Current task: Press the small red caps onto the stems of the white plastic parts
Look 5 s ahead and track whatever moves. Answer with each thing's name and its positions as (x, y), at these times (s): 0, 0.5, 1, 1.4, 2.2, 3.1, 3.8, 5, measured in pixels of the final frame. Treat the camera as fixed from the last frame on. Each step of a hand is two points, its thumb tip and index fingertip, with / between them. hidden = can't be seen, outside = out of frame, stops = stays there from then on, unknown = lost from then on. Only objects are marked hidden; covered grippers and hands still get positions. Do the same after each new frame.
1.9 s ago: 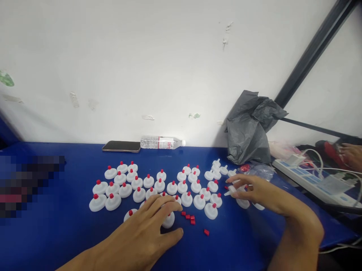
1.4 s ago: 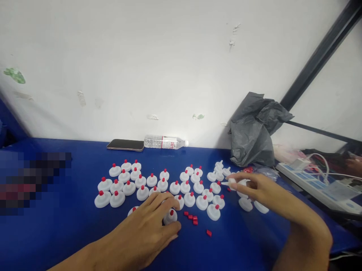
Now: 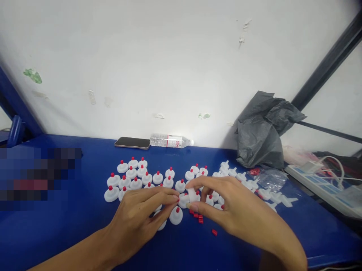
white plastic part: (191, 196) (190, 198) (178, 196) (177, 191) (239, 191) (238, 203) stops
white plastic part: (253, 205) (253, 205) (253, 205) (253, 205) (253, 205) (252, 204) (219, 209) (191, 207)
small red cap: hidden (175, 201) (166, 194) (167, 193) (237, 182) (241, 200) stops
small red cap: (195, 212) (195, 212) (195, 212) (195, 212) (195, 212) (195, 212) (186, 214) (182, 208)
left hand: (173, 201)/(178, 201) (172, 203)/(176, 199) (162, 193)/(171, 191) (166, 196)/(170, 197) (180, 231)/(192, 215) (182, 225)/(193, 223) (179, 210)/(187, 213) (179, 206)/(182, 208)
right hand: (189, 208)/(186, 191) (188, 212)/(184, 193) (179, 207)/(172, 191) (178, 197)/(168, 193) (231, 183)/(234, 190) (255, 202)/(256, 206) (217, 202)/(214, 204) (191, 217)/(189, 209)

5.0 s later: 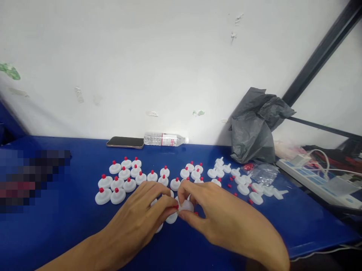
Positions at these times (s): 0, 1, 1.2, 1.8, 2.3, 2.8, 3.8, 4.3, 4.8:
white plastic part: (186, 205) (170, 198) (169, 199) (166, 195) (205, 181) (184, 219) (172, 211) stops
white plastic part: (243, 189) (243, 189) (243, 189) (243, 189) (243, 189) (243, 189) (243, 189) (246, 188) (242, 162)
small red cap: (176, 208) (164, 194) (170, 192) (186, 185) (198, 181) (184, 213) hidden hidden hidden
left hand: (173, 206)/(176, 208) (156, 196)/(166, 205) (155, 198)/(161, 211) (155, 197)/(164, 205) (173, 224)/(191, 213) (163, 209)/(178, 196) (180, 226)/(192, 214) (183, 226)/(193, 219) (177, 216)/(185, 224)
right hand: (185, 215)/(183, 208) (180, 205)/(180, 212) (177, 206)/(180, 214) (176, 200)/(175, 210) (198, 182)/(195, 180) (183, 218)/(183, 221) (247, 184)/(244, 182) (246, 184)/(246, 189) (246, 161)/(246, 162)

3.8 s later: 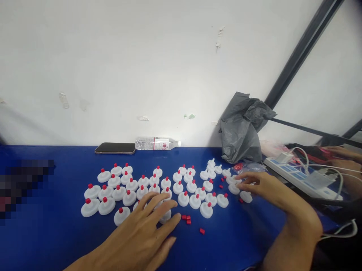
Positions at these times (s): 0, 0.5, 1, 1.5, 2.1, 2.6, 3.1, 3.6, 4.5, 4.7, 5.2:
white plastic part: (234, 188) (234, 188) (229, 164) (189, 209) (178, 209) (170, 201) (162, 208) (172, 208) (170, 226) (172, 227) (175, 223)
white plastic part: (245, 196) (245, 196) (245, 196) (245, 196) (245, 196) (245, 196) (245, 196) (245, 196) (245, 196) (245, 196) (250, 188)
small red cap: (184, 217) hidden hidden hidden hidden (162, 204) (155, 205) (158, 210) (165, 220) (167, 221) hidden
left hand: (171, 232)/(184, 218) (174, 232)/(185, 223) (168, 222)/(176, 229) (161, 211)/(176, 206) (157, 211)/(174, 210) (158, 205)/(165, 211) (150, 212)/(156, 227) (156, 212)/(165, 222) (163, 220)/(168, 225) (166, 221)/(171, 225) (177, 243)/(188, 234)
right hand: (236, 184)/(234, 182) (235, 184)/(236, 188) (233, 162)/(234, 163) (182, 223)/(182, 202) (176, 228)/(171, 199) (173, 216)/(165, 193) (162, 222)/(152, 206) (171, 227)/(152, 202) (238, 188)/(234, 186) (250, 190)/(248, 188) (252, 184)/(253, 190)

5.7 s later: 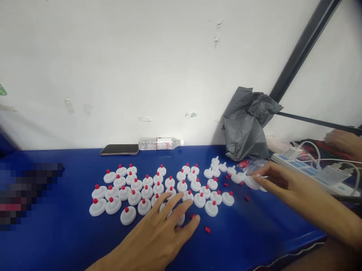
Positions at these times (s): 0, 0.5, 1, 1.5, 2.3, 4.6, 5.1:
white plastic part: (252, 182) (245, 183) (203, 219) (192, 223) (181, 206) (192, 216) (192, 216)
small red cap: (189, 221) (185, 220) (181, 220) (176, 215) (170, 208) (195, 211) (195, 211)
left hand: (178, 233)/(197, 219) (182, 231)/(187, 235) (178, 217)/(186, 219) (174, 221)/(184, 222) (165, 209)/(173, 205) unknown
right hand: (254, 175)/(258, 180) (243, 176)/(246, 183) (199, 234)/(198, 215) (184, 245)/(182, 216) (183, 219)/(170, 201) (252, 184)/(248, 180) (252, 179)/(249, 178)

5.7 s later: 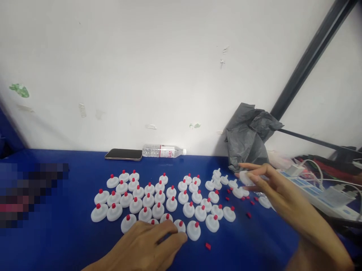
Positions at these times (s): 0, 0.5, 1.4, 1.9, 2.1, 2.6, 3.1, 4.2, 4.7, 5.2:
white plastic part: (247, 178) (198, 228) (187, 220) (183, 227) (182, 226) (180, 224) (197, 198) hidden hidden hidden
small red cap: hidden hidden hidden hidden hidden (171, 227) (188, 198) hidden hidden hidden
left hand: (174, 238)/(186, 238) (172, 236)/(183, 229) (166, 226)/(176, 220) (154, 230)/(176, 232) (155, 229)/(176, 231) (161, 220)/(175, 226) (168, 234)/(186, 215) (173, 235)/(186, 223) (186, 268)/(196, 261) (198, 252)/(203, 246)
right hand: (250, 174)/(250, 182) (181, 257)/(179, 215) (184, 237)/(169, 197) (186, 247)/(162, 192) (185, 247)/(164, 187) (182, 235)/(159, 188) (188, 200)/(185, 201) (207, 188)/(200, 183) (244, 188)/(240, 183) (242, 190)/(236, 186)

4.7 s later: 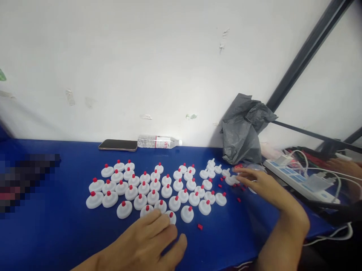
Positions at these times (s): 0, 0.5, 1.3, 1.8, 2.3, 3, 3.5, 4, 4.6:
white plastic part: (230, 181) (235, 180) (226, 161) (173, 190) (180, 189) (177, 192) (175, 185) stops
small red cap: (200, 227) hidden hidden hidden hidden hidden hidden (172, 185) (169, 184)
left hand: (179, 246)/(188, 240) (191, 233)/(195, 229) (169, 188)/(175, 190) (174, 194)/(180, 194) (172, 191)/(179, 191) (169, 190)/(180, 190) (171, 188)/(178, 185) (170, 186)/(174, 181) (167, 185)/(170, 192)
right hand: (236, 177)/(233, 172) (234, 179)/(229, 175) (228, 164)/(225, 166) (188, 186)/(186, 190) (182, 187)/(180, 190) (181, 186)/(187, 193) (179, 196)/(173, 177) (179, 196)/(175, 173) (177, 195)/(170, 174)

